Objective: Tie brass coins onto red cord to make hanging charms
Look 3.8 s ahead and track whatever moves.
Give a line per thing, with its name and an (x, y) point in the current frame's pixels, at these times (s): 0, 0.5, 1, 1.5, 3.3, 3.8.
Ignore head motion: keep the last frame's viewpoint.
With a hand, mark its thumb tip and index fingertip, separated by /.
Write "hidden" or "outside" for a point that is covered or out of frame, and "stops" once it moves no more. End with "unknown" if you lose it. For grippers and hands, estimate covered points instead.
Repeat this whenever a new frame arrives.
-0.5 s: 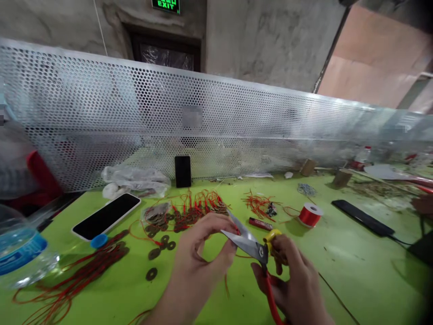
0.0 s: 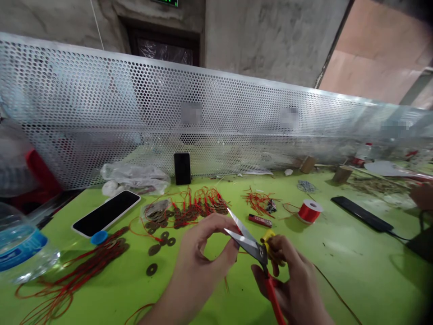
scissors with red and yellow handles: (262, 254) (262, 254) (260, 252) (259, 250) hidden (317, 236)
brass coin: hidden hidden hidden hidden (155, 268) (217, 242)
long red cord: (335, 291) (338, 293) (337, 292) (336, 291) (228, 272) (228, 272)
left hand: (234, 240)/(239, 240) (234, 239)/(239, 237) (232, 237)/(238, 240) (231, 235)/(237, 238) (157, 271)/(158, 270) (220, 238)/(215, 239)

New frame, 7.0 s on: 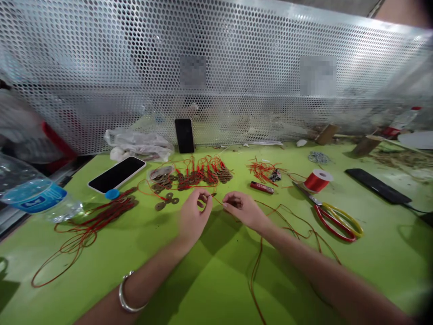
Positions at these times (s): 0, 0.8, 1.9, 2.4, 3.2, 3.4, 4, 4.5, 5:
brass coin: (213, 194) (218, 202) (219, 201) (222, 200) (222, 207) (224, 210) (219, 203) (224, 209) (224, 211)
long red cord: (260, 248) (259, 251) (260, 252) (260, 251) (261, 253) (262, 255) (262, 256) stops
left hand: (211, 198)/(210, 198) (216, 205)/(215, 206) (217, 204)/(216, 206) (221, 201)/(221, 201) (222, 206)/(225, 204) (226, 210)/(229, 210) (216, 200)/(217, 198) (224, 207)/(223, 204) (227, 210)/(226, 210)
right hand: (223, 204)/(224, 203) (230, 204)/(223, 199) (224, 204)/(221, 193) (225, 202)/(226, 204) (232, 204)/(226, 201) (231, 207)/(223, 210) (233, 202)/(226, 203) (230, 207)/(224, 204) (229, 208)/(226, 208)

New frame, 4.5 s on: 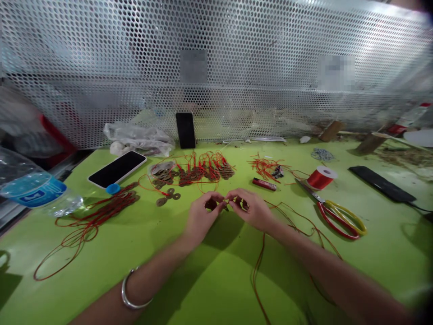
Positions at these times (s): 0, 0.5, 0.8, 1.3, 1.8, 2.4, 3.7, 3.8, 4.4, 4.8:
left hand: (225, 203)/(224, 201) (229, 207)/(227, 207) (227, 205)/(226, 205) (226, 202)/(224, 201) (227, 203)/(223, 202) (228, 205)/(225, 205) stops
right hand: (231, 203)/(225, 201) (230, 204)/(228, 204) (234, 199)/(231, 194) (231, 204)/(227, 202) (231, 203)/(229, 203) (233, 204)/(231, 206) (232, 208)/(228, 207) (232, 209)/(229, 207) (228, 212)/(227, 208) (228, 212)/(227, 206)

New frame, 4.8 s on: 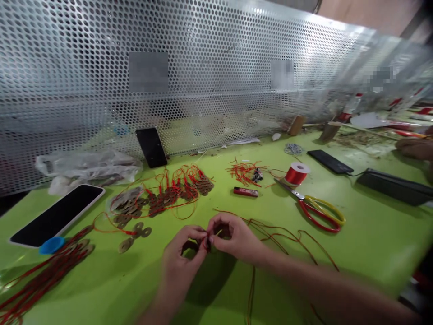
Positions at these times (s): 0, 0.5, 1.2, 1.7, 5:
long red cord: (254, 282) (252, 280) (252, 277) (252, 276) (252, 242)
left hand: (205, 240)/(206, 240) (203, 243)/(207, 244) (207, 248)/(211, 250) (204, 243)/(207, 246) unknown
right hand: (210, 242)/(207, 235) (206, 247)/(204, 242) (212, 247)/(210, 243) (212, 234)/(214, 234) (283, 238)/(280, 239)

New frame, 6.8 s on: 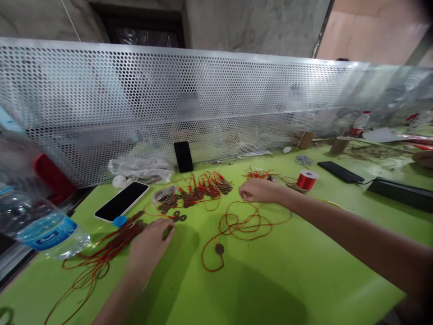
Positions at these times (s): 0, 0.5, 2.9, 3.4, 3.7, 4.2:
shorter red cord: hidden hidden hidden (163, 252) (169, 246) (222, 166)
right hand: (246, 198)/(244, 200) (210, 201)/(210, 202) (247, 196)/(242, 191) (168, 230)/(162, 221) (173, 234)/(170, 228) (278, 125)/(280, 128)

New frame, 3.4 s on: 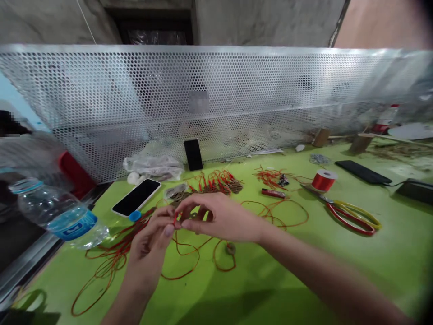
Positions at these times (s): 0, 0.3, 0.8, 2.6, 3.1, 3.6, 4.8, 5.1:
shorter red cord: (179, 248) (184, 243) (236, 164) (231, 156) (257, 168) (251, 157) (281, 156) (270, 159)
left hand: (173, 225)/(178, 230) (182, 223)/(184, 229) (173, 220)/(171, 222) (132, 206)/(133, 210) unknown
right hand: (184, 227)/(177, 218) (188, 231)/(184, 224) (297, 119)/(299, 123) (318, 112)/(317, 117) (303, 118)/(306, 124) (269, 140)/(272, 144) (294, 126)/(295, 132) (283, 131)/(285, 135)

